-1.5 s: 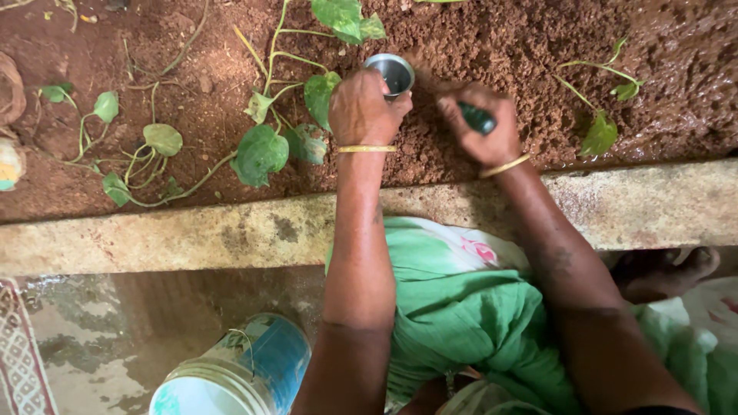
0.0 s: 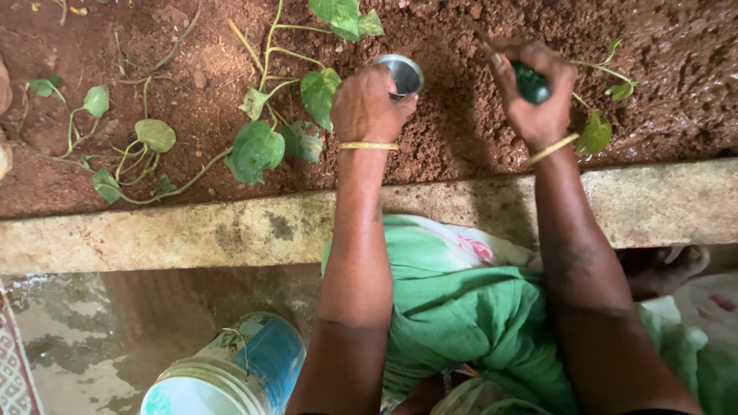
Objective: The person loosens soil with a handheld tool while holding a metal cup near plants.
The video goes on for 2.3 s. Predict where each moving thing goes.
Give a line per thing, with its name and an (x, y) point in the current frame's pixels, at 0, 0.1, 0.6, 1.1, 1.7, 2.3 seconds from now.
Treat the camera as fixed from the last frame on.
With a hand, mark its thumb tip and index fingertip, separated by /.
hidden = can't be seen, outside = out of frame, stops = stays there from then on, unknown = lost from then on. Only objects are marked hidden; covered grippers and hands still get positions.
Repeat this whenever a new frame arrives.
small steel cup: (399, 77) (399, 77) (398, 78) (395, 93) (404, 116) (420, 127)
green-handled digging tool: (521, 75) (501, 80) (531, 70) (540, 133) (553, 140) (573, 144)
left hand: (411, 98)/(389, 92) (411, 100)/(389, 93) (411, 99)/(390, 92) (406, 105)/(389, 98) (403, 140)/(387, 127) (421, 149)/(404, 132)
right hand: (492, 62)/(487, 70) (481, 60)/(476, 64) (500, 58)/(494, 66) (506, 133)/(503, 135) (525, 147)/(517, 150) (538, 147)/(535, 156)

